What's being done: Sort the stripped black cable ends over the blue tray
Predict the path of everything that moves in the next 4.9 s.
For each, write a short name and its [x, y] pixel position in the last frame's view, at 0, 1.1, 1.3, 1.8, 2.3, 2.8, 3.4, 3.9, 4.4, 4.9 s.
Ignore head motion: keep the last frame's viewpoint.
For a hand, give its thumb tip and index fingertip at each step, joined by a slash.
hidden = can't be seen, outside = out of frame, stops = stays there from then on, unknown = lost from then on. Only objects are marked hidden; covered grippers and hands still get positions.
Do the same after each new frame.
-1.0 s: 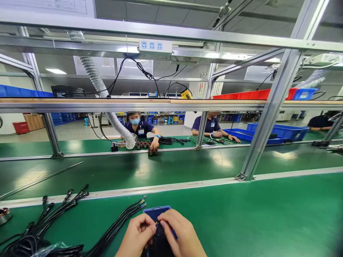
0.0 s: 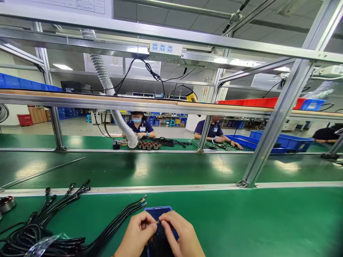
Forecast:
first bunch of stripped black cables: [155, 227] [153, 222] [156, 223] [156, 224] [157, 225] [157, 226] [156, 224] [157, 226] [154, 228] outside
left hand: [160, 223]/[155, 227] [159, 218]/[155, 226] [160, 220]/[156, 229] [161, 221]/[156, 228] [160, 224]/[156, 230] [162, 225]/[157, 231] [158, 222]/[155, 228] [159, 228]/[156, 231] [160, 230]/[152, 223] [120, 231]/[121, 217]
right hand: [166, 222]/[159, 222] [163, 216]/[159, 211] [163, 217]/[158, 215] [163, 220]/[155, 217] [162, 215]/[159, 215] [159, 219]/[156, 223] [164, 217]/[161, 212] [165, 220]/[162, 216] [154, 235]/[154, 227] outside

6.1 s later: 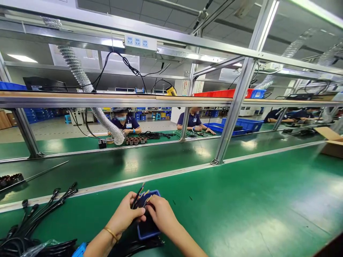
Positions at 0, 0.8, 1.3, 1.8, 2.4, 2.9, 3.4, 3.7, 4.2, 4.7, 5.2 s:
left hand: [151, 208]/[143, 203] [145, 202]/[146, 209] [146, 201]/[145, 209] [146, 203]/[145, 210] [147, 203]/[144, 212] [145, 202]/[145, 209] [146, 203]/[146, 208] [146, 204]/[146, 210] [143, 209]/[140, 216] [143, 210]/[140, 217] [142, 206]/[139, 215]
right hand: [149, 205]/[143, 206] [149, 198]/[148, 201] [146, 200]/[145, 207] [148, 199]/[147, 201] [149, 200]/[145, 202] [150, 199]/[143, 197] [148, 199]/[146, 198] [148, 200]/[145, 201] [150, 205]/[148, 210] [151, 207]/[149, 212] [150, 201]/[147, 203]

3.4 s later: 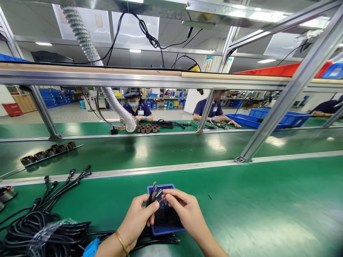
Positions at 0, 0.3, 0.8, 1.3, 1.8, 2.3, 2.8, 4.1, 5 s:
second bunch of stripped black cables: [152, 199] [152, 199] [151, 205] [151, 205] [149, 204] [149, 204] [149, 202] [150, 204] [159, 218]
left hand: [162, 200]/[161, 203] [162, 200]/[160, 205] [159, 205]/[155, 213] [158, 206]/[155, 214] [157, 203]/[154, 212] [158, 203]/[154, 211] [159, 202]/[156, 209] [159, 203]/[155, 211] [163, 230]/[159, 221]
right hand: [165, 195]/[161, 193] [164, 196]/[160, 196] [167, 203]/[164, 207] [168, 205]/[165, 210] [168, 198]/[163, 200] [167, 197]/[165, 205] [166, 198]/[162, 203] [166, 200]/[163, 204] [167, 195]/[166, 208]

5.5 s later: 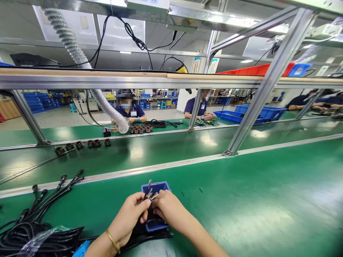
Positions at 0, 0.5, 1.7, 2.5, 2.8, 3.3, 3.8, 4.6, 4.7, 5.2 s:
right hand: [155, 208]/[154, 212] [156, 192]/[153, 191] [157, 192]/[157, 198] [160, 193]/[161, 203] [153, 201]/[152, 207] [161, 192]/[161, 200] [159, 193]/[159, 201] [158, 194]/[155, 190] [157, 195]/[154, 193] [156, 204]/[154, 207]

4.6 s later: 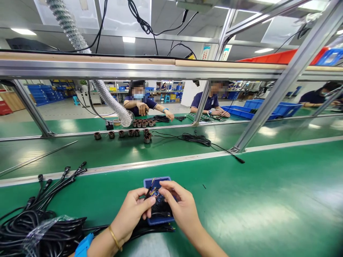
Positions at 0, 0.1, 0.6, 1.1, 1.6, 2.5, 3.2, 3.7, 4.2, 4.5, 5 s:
left hand: [159, 196]/[156, 202] [159, 196]/[156, 202] [158, 199]/[153, 198] [155, 190]/[153, 194] [156, 196]/[153, 201] [157, 198]/[153, 203] [158, 194]/[154, 199] [157, 194]/[155, 203] [156, 193]/[155, 203] [157, 194]/[155, 203] [157, 193]/[153, 197]
right hand: [161, 190]/[158, 185] [160, 191]/[157, 188] [159, 199]/[156, 202] [160, 198]/[161, 205] [160, 187]/[158, 192] [161, 188]/[159, 193] [155, 189]/[153, 194] [156, 191]/[154, 195] [158, 191]/[156, 195] [158, 190]/[156, 194] [157, 192]/[154, 192]

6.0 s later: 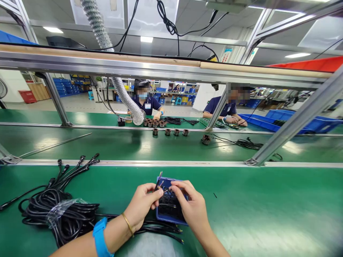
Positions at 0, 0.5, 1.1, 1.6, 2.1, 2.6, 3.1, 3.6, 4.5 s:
second bunch of stripped black cables: [158, 187] [159, 188] [160, 188] [161, 191] [161, 191] [159, 188] [159, 188] [162, 196] [161, 190]
left hand: [166, 190]/[163, 196] [167, 191]/[163, 195] [168, 193]/[164, 198] [168, 196]/[164, 200] [168, 195]/[165, 200] [165, 195]/[162, 191] [167, 196]/[161, 192] [169, 204]/[162, 200] [167, 191]/[162, 194]
right hand: [173, 186]/[170, 186] [173, 189]/[170, 187] [174, 186]/[170, 185] [169, 188]/[170, 186] [169, 190]/[169, 192] [166, 194]/[165, 195] [165, 194]/[163, 195] [177, 191]/[172, 191] [178, 187]/[171, 186]

